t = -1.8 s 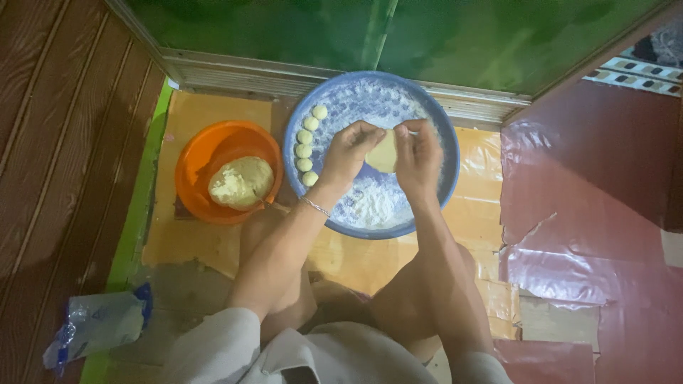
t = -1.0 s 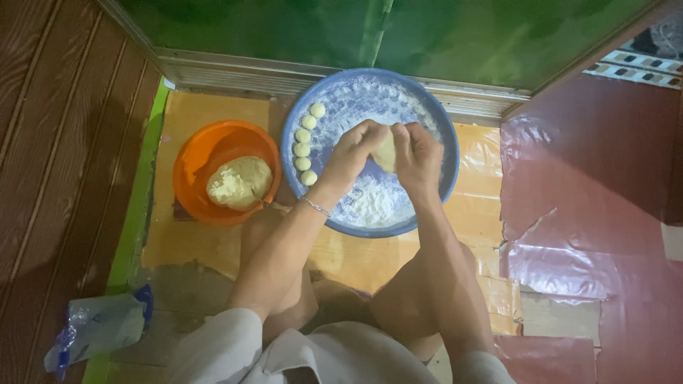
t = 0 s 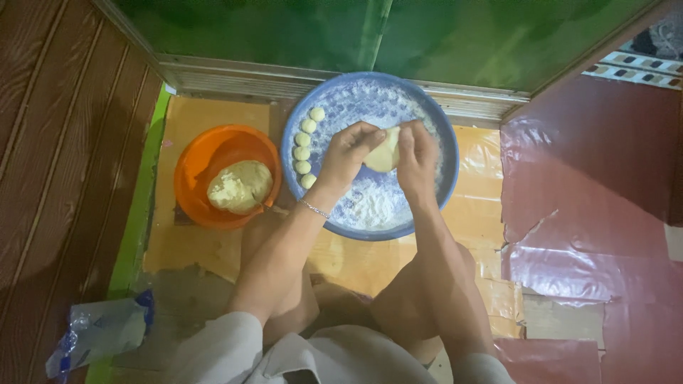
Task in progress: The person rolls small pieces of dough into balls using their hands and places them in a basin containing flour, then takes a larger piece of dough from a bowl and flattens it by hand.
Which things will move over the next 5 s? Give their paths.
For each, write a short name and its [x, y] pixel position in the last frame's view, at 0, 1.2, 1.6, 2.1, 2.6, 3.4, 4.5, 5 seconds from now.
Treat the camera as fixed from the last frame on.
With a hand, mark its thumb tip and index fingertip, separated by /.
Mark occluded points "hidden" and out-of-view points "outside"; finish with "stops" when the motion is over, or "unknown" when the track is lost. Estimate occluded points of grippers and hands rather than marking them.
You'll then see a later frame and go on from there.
left hand: [382, 129]/[382, 136] [385, 132]/[380, 135] [391, 138]/[385, 137] [394, 156]/[389, 142] [386, 136]/[386, 132] [382, 126]/[377, 143] [376, 123]/[376, 140] [373, 123]/[372, 132]
right hand: [410, 124]/[394, 134] [397, 127]/[389, 132] [411, 122]/[403, 125] [403, 126]/[404, 127] [393, 129]/[395, 127] [404, 121]/[396, 124] [392, 128]/[386, 134] [398, 125]/[393, 127]

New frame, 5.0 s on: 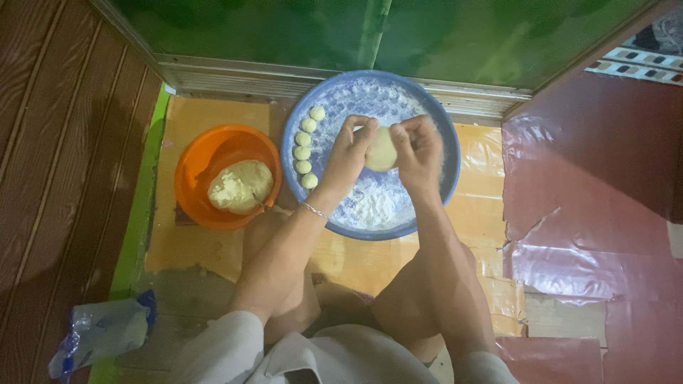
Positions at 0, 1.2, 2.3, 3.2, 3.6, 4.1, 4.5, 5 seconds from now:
left hand: [374, 125]/[373, 134] [373, 123]/[373, 134] [378, 128]/[377, 127] [370, 126]/[351, 102] [372, 125]/[353, 103] [379, 134]/[372, 114] [380, 132]/[366, 109] [382, 135]/[377, 120]
right hand: [398, 126]/[394, 129] [394, 124]/[381, 129] [399, 125]/[393, 131] [394, 126]/[387, 132] [401, 124]/[394, 131] [409, 122]/[392, 130] stops

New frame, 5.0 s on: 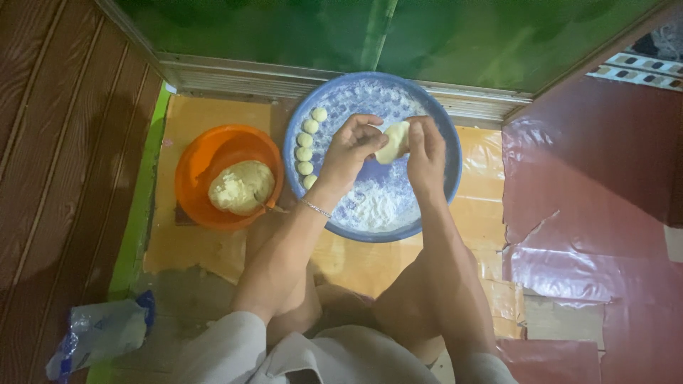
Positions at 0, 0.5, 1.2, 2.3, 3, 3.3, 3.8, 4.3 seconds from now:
small pale dough piece: [392, 143] [379, 151] [389, 146] [390, 147] [384, 151] [383, 153] [380, 144] [383, 140]
left hand: [386, 137]/[381, 122] [383, 131]/[374, 111] [385, 131]/[386, 140] [390, 136]/[386, 149] [381, 125]/[382, 132] [380, 124]/[378, 128] [382, 126]/[378, 135] [387, 136]/[377, 119]
right hand: [415, 122]/[400, 129] [396, 128]/[388, 131] [414, 122]/[393, 128] [422, 121]/[401, 131] [406, 125]/[400, 130] [402, 124]/[393, 132] [398, 125]/[391, 130] [389, 137]/[394, 117]

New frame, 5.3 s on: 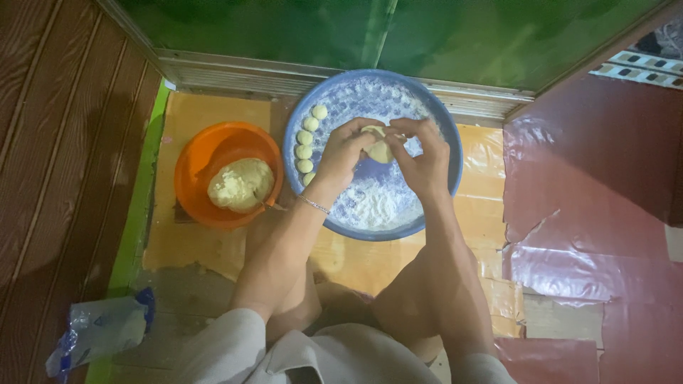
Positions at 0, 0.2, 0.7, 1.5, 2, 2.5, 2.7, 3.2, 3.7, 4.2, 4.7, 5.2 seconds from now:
small pale dough piece: [378, 144] [381, 142] [377, 141] [382, 132] [373, 131] [379, 132] [373, 131] [381, 131] [382, 135] [377, 131] [381, 131] [389, 140]
right hand: [388, 136]/[391, 122] [390, 135]/[402, 121] [387, 136]/[389, 128] [388, 135]/[395, 125] [389, 135]/[387, 128] [391, 133]/[392, 126] [386, 137]/[384, 129] [391, 134]/[394, 128] [389, 135]/[391, 126] [387, 136]/[389, 132] [389, 135]/[391, 126] [397, 139]/[397, 136]

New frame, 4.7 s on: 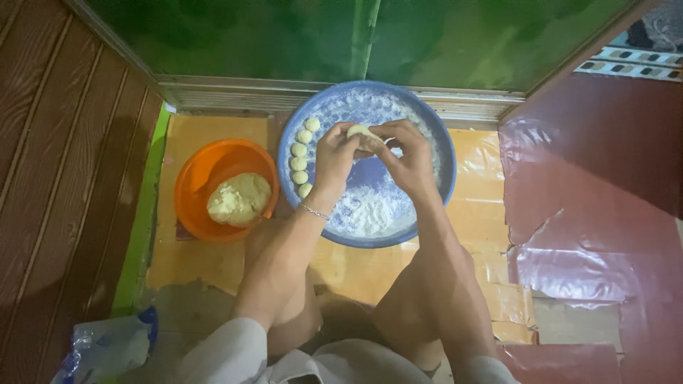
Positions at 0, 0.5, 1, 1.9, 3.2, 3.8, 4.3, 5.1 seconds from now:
right hand: [371, 139]/[372, 130] [378, 142]/[378, 139] [377, 142]/[387, 136] [370, 136]/[373, 130] [372, 141]/[383, 127] [372, 141]/[377, 130] [368, 139]/[368, 133] [372, 137]/[373, 128]

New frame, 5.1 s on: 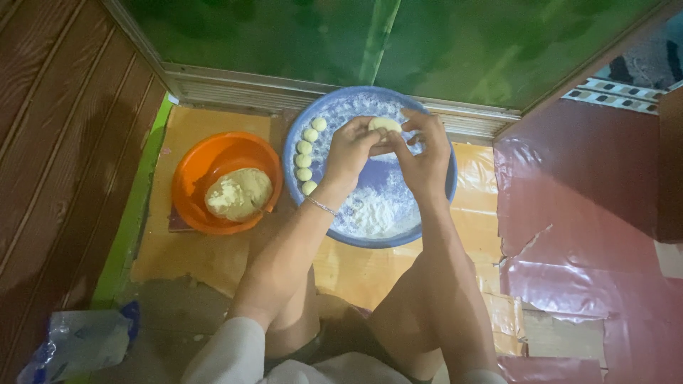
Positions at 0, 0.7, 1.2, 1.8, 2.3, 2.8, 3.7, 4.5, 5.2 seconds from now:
right hand: [392, 129]/[395, 119] [392, 137]/[390, 132] [397, 129]/[399, 125] [397, 130]/[405, 126] [392, 132]/[390, 129] [398, 130]/[399, 126] [390, 134]/[390, 132] stops

